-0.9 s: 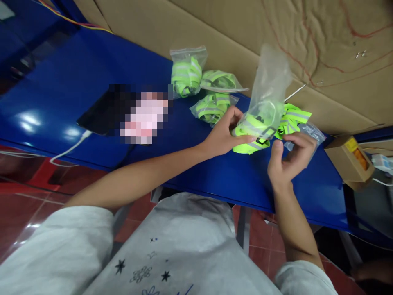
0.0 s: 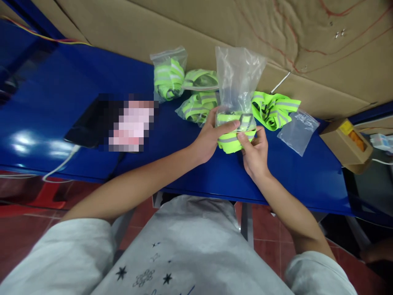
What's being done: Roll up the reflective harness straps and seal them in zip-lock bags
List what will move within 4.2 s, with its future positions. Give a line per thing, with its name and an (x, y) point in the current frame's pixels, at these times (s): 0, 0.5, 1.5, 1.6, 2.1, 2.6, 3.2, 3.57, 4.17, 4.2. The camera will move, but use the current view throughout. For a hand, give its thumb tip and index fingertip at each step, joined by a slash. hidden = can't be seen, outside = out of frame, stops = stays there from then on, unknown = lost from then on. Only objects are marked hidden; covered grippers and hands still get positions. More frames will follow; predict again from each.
neon green reflective harness: (236, 133) (236, 133) (238, 131) (240, 130) (242, 126) (241, 124) (239, 126) (231, 125) (236, 127) (237, 128)
clear zip-lock bag: (238, 84) (233, 85) (228, 91) (229, 91) (224, 96) (220, 97) (225, 94) (222, 87) (231, 90) (234, 91)
left hand: (242, 122)/(230, 112) (243, 127)/(236, 115) (245, 125)/(241, 115) (248, 127)/(245, 117) (242, 116)/(248, 118) (245, 121)/(248, 119) (248, 129)/(245, 120) (244, 126)/(240, 117) (247, 131)/(247, 121) (246, 129)/(247, 120)
right hand: (238, 133)/(247, 133) (237, 138)/(245, 134) (234, 140)/(251, 122) (237, 137)/(252, 122) (235, 136)/(256, 112) (229, 139)/(255, 111) (239, 134)/(252, 122) (242, 129)/(244, 129) (243, 133)/(251, 116) (244, 133)/(252, 118)

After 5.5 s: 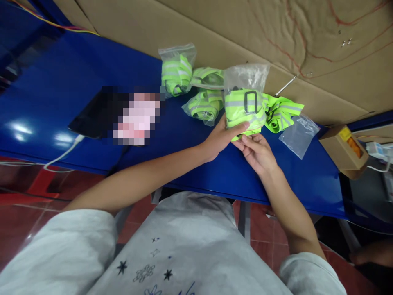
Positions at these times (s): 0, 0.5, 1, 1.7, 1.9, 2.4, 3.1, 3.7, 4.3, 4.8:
neon green reflective harness: (245, 113) (247, 111) (245, 119) (239, 141) (239, 146) (230, 145) (220, 159) (225, 154) (223, 143) (226, 138)
clear zip-lock bag: (246, 88) (246, 101) (245, 116) (233, 149) (232, 152) (225, 150) (217, 163) (221, 157) (221, 144) (223, 138)
left hand: (251, 123)/(245, 114) (254, 130)/(249, 119) (255, 127)/(252, 133) (246, 150)/(247, 128) (244, 157)/(251, 136) (244, 148)/(244, 129) (241, 153)/(246, 140) (237, 159)/(248, 137) (241, 117)/(237, 120) (242, 108)/(238, 112)
right hand: (241, 136)/(242, 137) (239, 134)/(243, 133) (243, 139)/(257, 119) (252, 141)/(246, 132) (248, 146)/(243, 135) (238, 139)/(246, 128) (245, 143)/(236, 157) (246, 141)/(246, 129) (248, 135)/(249, 138) (254, 133)/(251, 135)

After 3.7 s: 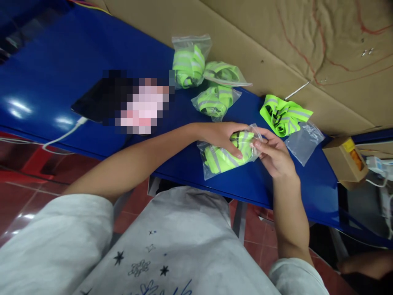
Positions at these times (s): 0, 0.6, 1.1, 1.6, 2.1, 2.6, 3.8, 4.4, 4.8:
neon green reflective harness: (230, 152) (230, 141) (233, 136) (227, 143) (227, 143) (228, 143) (229, 144) (229, 146) (229, 152)
clear zip-lock bag: (226, 155) (228, 143) (231, 137) (225, 142) (225, 142) (227, 141) (228, 143) (227, 146) (227, 151)
left hand: (242, 159)/(255, 138) (251, 116)/(247, 120) (255, 107)/(248, 111) (248, 128)/(248, 122) (250, 127)/(250, 121) (247, 127)/(251, 121) (249, 129)/(253, 124) (247, 111)/(243, 119) (252, 120)/(247, 126)
right hand: (254, 142)/(254, 129) (257, 136)/(256, 139) (264, 134)/(258, 136) (257, 139)/(255, 139) (256, 141)/(256, 142) (256, 142)/(263, 144) (253, 134)/(255, 137) (252, 133)/(252, 137) (254, 134)/(251, 136)

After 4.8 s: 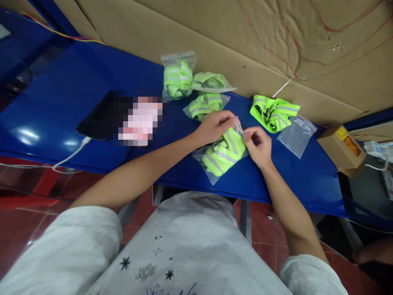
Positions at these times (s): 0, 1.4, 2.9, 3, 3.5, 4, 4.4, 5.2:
neon green reflective harness: (223, 152) (222, 157) (225, 142) (226, 142) (228, 144) (229, 148) (230, 150) (230, 154)
clear zip-lock bag: (222, 152) (220, 159) (223, 140) (225, 139) (226, 142) (228, 145) (229, 147) (229, 152)
left hand: (240, 121)/(237, 127) (239, 134)/(239, 135) (237, 114)/(234, 113) (239, 118)/(237, 115) (239, 123)/(238, 121) (244, 127)/(241, 125) (243, 129)/(242, 127) (244, 132)/(243, 131)
right hand: (244, 133)/(243, 135) (239, 137)/(239, 139) (251, 129)/(251, 131) (251, 129)/(252, 131) (252, 128)/(253, 130) (254, 128)/(254, 133) (252, 130)/(253, 134) (248, 133)/(247, 137)

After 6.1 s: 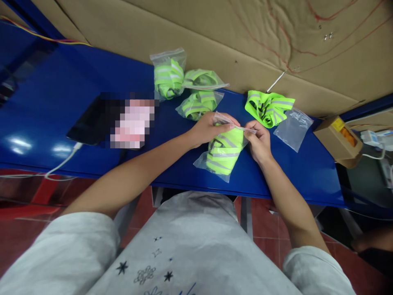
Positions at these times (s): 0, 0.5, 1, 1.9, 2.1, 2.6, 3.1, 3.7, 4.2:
neon green reflective harness: (225, 152) (224, 154) (223, 158) (279, 146) stops
clear zip-lock bag: (223, 149) (223, 151) (221, 158) (275, 149) stops
neon green reflective harness: (268, 108) (268, 108) (268, 108) (267, 107) (259, 105) (240, 137) (273, 127) (246, 131) (242, 130)
left hand: (237, 127)/(238, 128) (237, 130)/(239, 130) (234, 132)/(236, 133) (234, 131)/(238, 129) (233, 129)/(238, 126) (245, 138)/(246, 121) (229, 139)/(228, 131) (228, 133)/(226, 121) (227, 133)/(227, 127)
right hand: (243, 130)/(245, 133) (240, 133)/(243, 136) (236, 136)/(240, 138) (268, 121)/(269, 103) (266, 110)/(262, 105) (264, 114)/(264, 108) (335, 113)/(320, 106) (237, 136)/(239, 114) (233, 140)/(232, 119)

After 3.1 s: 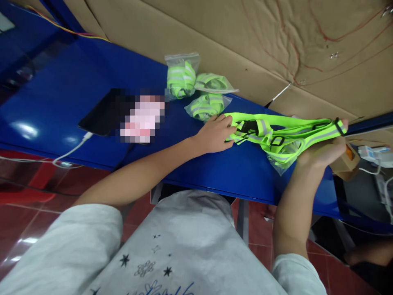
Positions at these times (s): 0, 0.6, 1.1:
neon green reflective harness: (276, 134) (250, 135) (246, 134)
left hand: (233, 141)/(232, 134) (233, 136)/(231, 125) (232, 136)/(232, 130)
right hand: (336, 125)/(322, 118) (241, 140)/(245, 119) (237, 143)/(238, 123)

